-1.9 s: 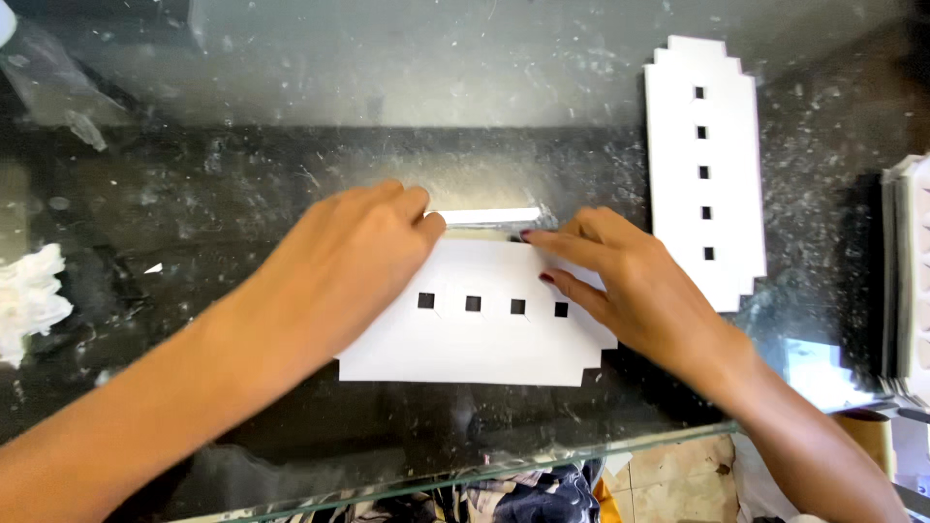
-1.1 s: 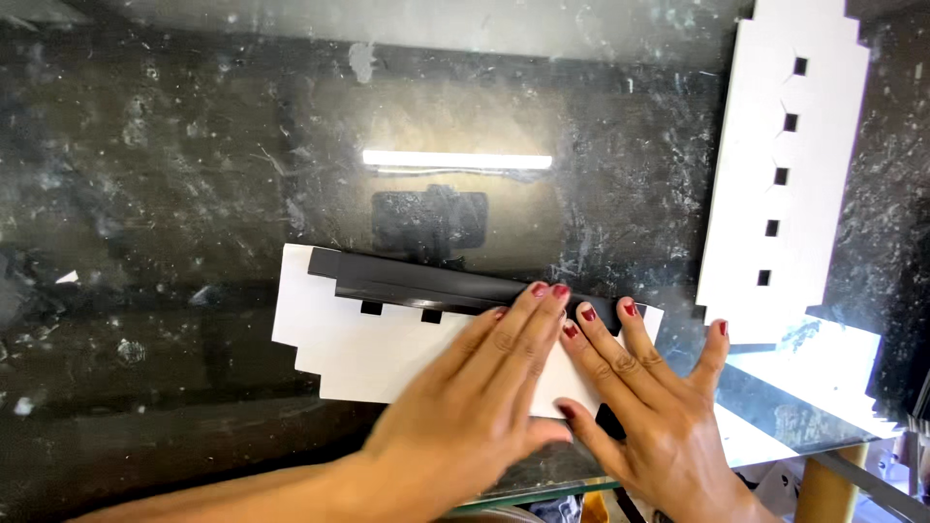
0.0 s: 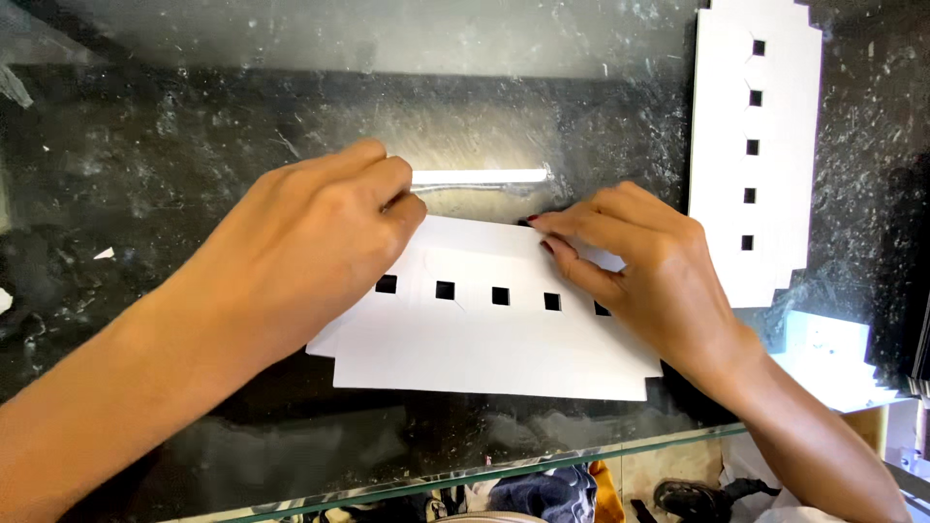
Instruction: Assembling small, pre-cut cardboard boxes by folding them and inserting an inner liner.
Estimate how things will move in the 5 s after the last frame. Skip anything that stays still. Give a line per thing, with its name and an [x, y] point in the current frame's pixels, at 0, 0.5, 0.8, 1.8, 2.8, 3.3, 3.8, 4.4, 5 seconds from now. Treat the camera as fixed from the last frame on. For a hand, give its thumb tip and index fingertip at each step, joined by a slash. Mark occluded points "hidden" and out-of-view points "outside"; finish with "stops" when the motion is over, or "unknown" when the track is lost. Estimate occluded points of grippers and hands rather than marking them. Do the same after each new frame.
white die-cut cardboard liner with five square holes: [497, 298] [482, 306] [484, 300] [502, 303] [444, 324] [448, 292] [439, 299] [444, 297] [453, 281]
left hand: [350, 216]/[363, 238] [396, 252]/[401, 231] [457, 334]/[474, 244] [336, 297]/[288, 191] [372, 291]/[346, 285] [378, 255]/[393, 264] [563, 394]/[508, 254] [310, 281]/[305, 238] [278, 215]/[309, 235]
right hand: [548, 244]/[540, 225] [554, 280]/[530, 260] [572, 304]/[540, 259] [559, 278]/[581, 220] [609, 355]/[603, 290] [535, 244]/[532, 242] [561, 323]/[529, 281] [531, 272]/[534, 255] [509, 208]/[503, 205]

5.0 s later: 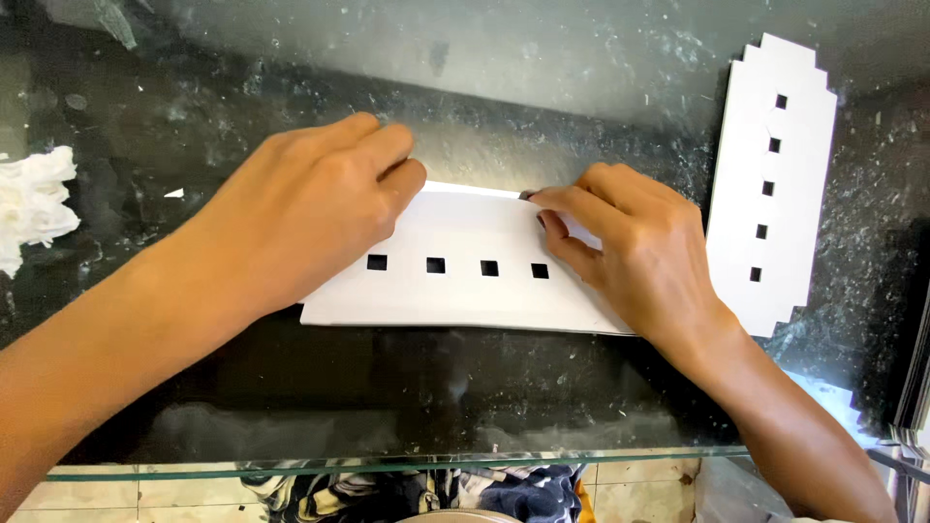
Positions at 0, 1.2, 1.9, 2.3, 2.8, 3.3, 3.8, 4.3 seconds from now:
white die-cut cardboard liner with five square holes: [487, 267] [473, 282] [495, 302] [516, 245] [509, 343] [515, 321] [512, 300] [525, 310]
left hand: [332, 184]/[361, 205] [447, 337]/[436, 221] [348, 293]/[339, 243] [480, 439]/[500, 410] [431, 522]/[445, 482] [407, 462]/[471, 431] [461, 489]/[466, 453] [473, 454]/[473, 441]
right hand: [547, 207]/[543, 203] [582, 313]/[554, 266] [512, 246]/[473, 236] [527, 345]/[518, 283] [532, 493]/[536, 472] [545, 445]/[537, 444] [505, 479]/[526, 453] [515, 468]/[525, 439]

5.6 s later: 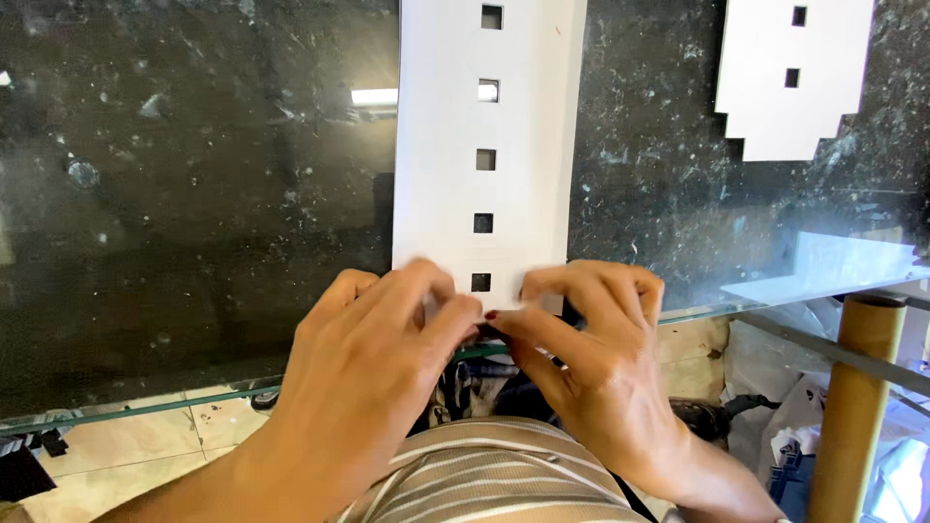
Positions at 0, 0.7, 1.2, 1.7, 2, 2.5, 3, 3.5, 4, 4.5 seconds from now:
white die-cut cardboard liner with five square holes: [487, 158] [413, 264] [454, 167] [458, 201] [454, 196] [475, 166] [451, 205] [475, 201] [455, 130] [451, 133]
left hand: [431, 323]/[468, 309] [356, 215]/[357, 140] [394, 231]/[396, 165] [379, 369]/[386, 347] [375, 348]/[394, 323] [389, 344]/[409, 320] [426, 386]/[431, 376] [455, 325]/[417, 342] [449, 271]/[409, 275] [440, 267]/[436, 244]
right hand: [503, 319]/[504, 325] [651, 130]/[642, 112] [478, 364]/[468, 317] [509, 373]/[507, 361] [507, 340]/[501, 341] [516, 334]/[501, 332] [504, 372]/[500, 364] [481, 346]/[495, 347] [483, 274]/[493, 260] [479, 268]/[477, 247]

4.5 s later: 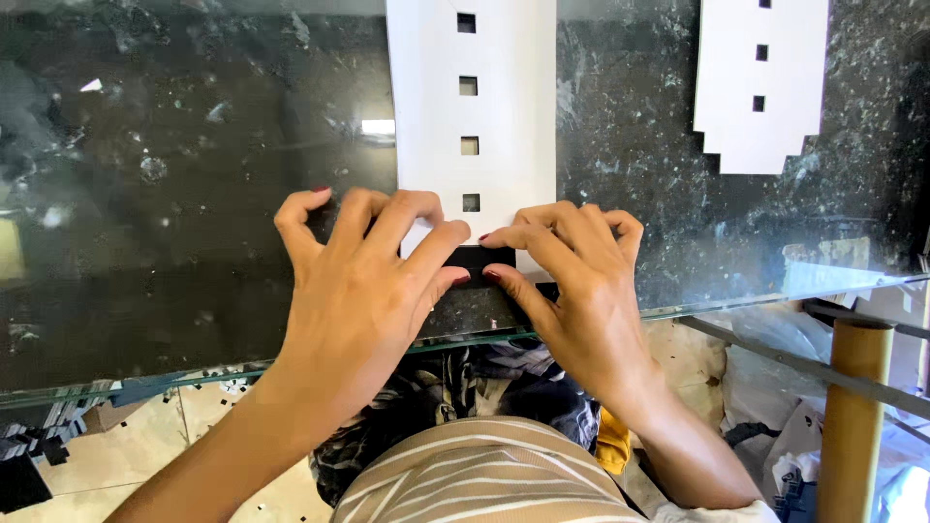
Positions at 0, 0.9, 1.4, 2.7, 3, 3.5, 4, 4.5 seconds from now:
white die-cut cardboard liner with five square holes: [469, 145] [484, 134] [567, 154] [546, 120] [546, 124] [577, 178] [584, 186] [576, 183]
left hand: [455, 263]/[454, 239] [436, 270]/[464, 272] [453, 296]/[456, 299] [429, 231]/[462, 241] [470, 243]/[455, 264] [469, 240]/[450, 240] [436, 214]/[449, 234] [448, 219]/[442, 184]
right hand: [490, 264]/[489, 245] [489, 283]/[514, 242] [543, 282]/[538, 244] [529, 230]/[531, 243] [534, 229]/[520, 211] [521, 290]/[523, 242] [515, 304]/[506, 264] [532, 299]/[530, 291]

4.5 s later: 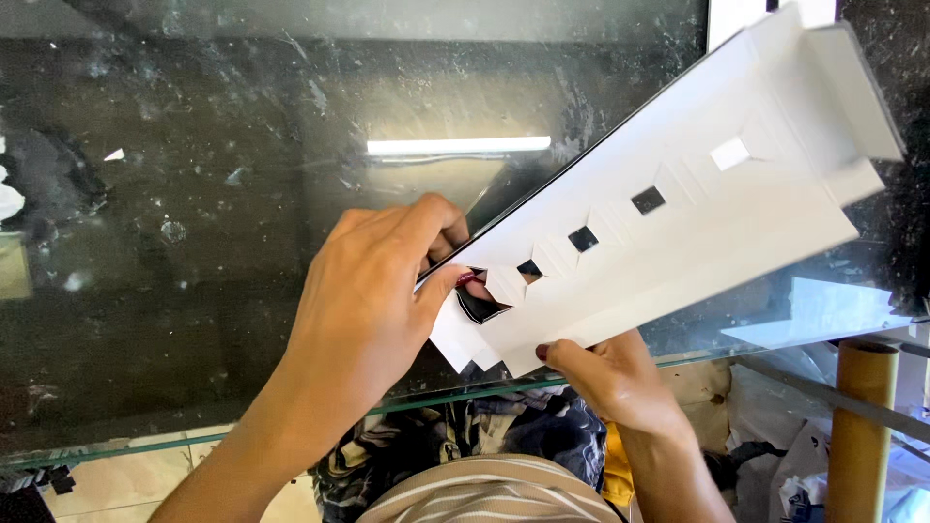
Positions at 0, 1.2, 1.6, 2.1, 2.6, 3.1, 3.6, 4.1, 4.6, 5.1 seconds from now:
white die-cut cardboard liner with five square holes: [586, 238] [545, 206] [527, 194] [519, 195] [516, 190] [553, 221] [550, 222] [545, 232] [547, 232] [541, 243]
left hand: [460, 274]/[456, 244] [473, 269]/[509, 253] [469, 250]/[489, 273] [479, 257]/[479, 282] [493, 261]/[503, 282] [511, 283]/[503, 268] [512, 299]/[517, 300] [492, 262]/[462, 239] [485, 253]/[484, 253] [467, 260]/[482, 248]
right hand: [542, 346]/[539, 338] [538, 303]/[514, 264] [532, 286]/[530, 223] [511, 272]/[565, 194] [538, 256]/[562, 183] [549, 280]/[547, 248] [546, 272]/[536, 273] [541, 295]/[542, 235] [533, 297]/[539, 240] [535, 303]/[530, 241]

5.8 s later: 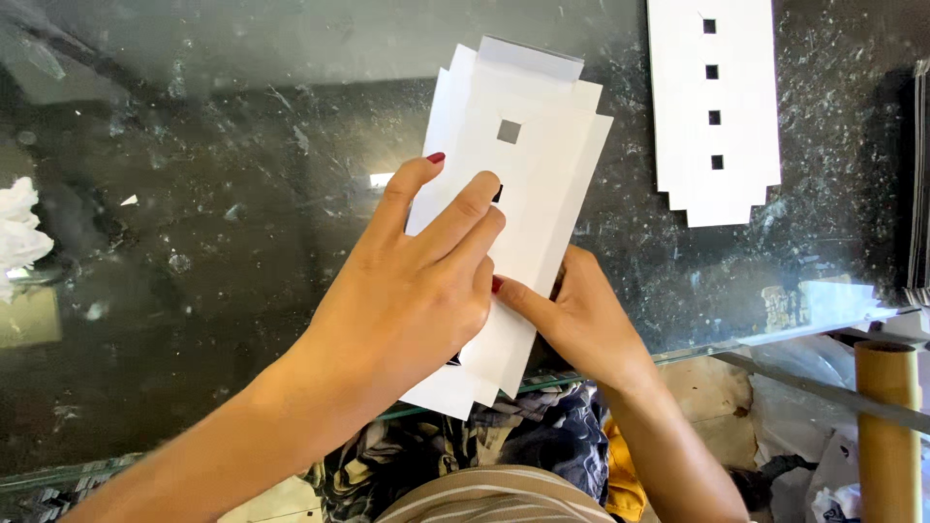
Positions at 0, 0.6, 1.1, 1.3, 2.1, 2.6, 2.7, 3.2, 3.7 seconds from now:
white die-cut cardboard liner with five square holes: [485, 244] [477, 250] [473, 254] [476, 248] [471, 285] [466, 297] stops
left hand: [474, 236]/[461, 262] [452, 261]/[450, 284] [493, 278]/[450, 255] [485, 271]/[467, 260] [448, 263]/[443, 247] [445, 288]/[423, 277] [444, 285]/[426, 279] [423, 275]/[435, 263] [448, 247]/[455, 252]
right hand: [495, 276]/[480, 252] [496, 279]/[489, 239] [512, 280]/[504, 247] [509, 288]/[511, 238] [500, 321]/[491, 265] [499, 342]/[490, 286] [501, 337]/[489, 285] [516, 308]/[491, 262] [497, 283]/[482, 260]

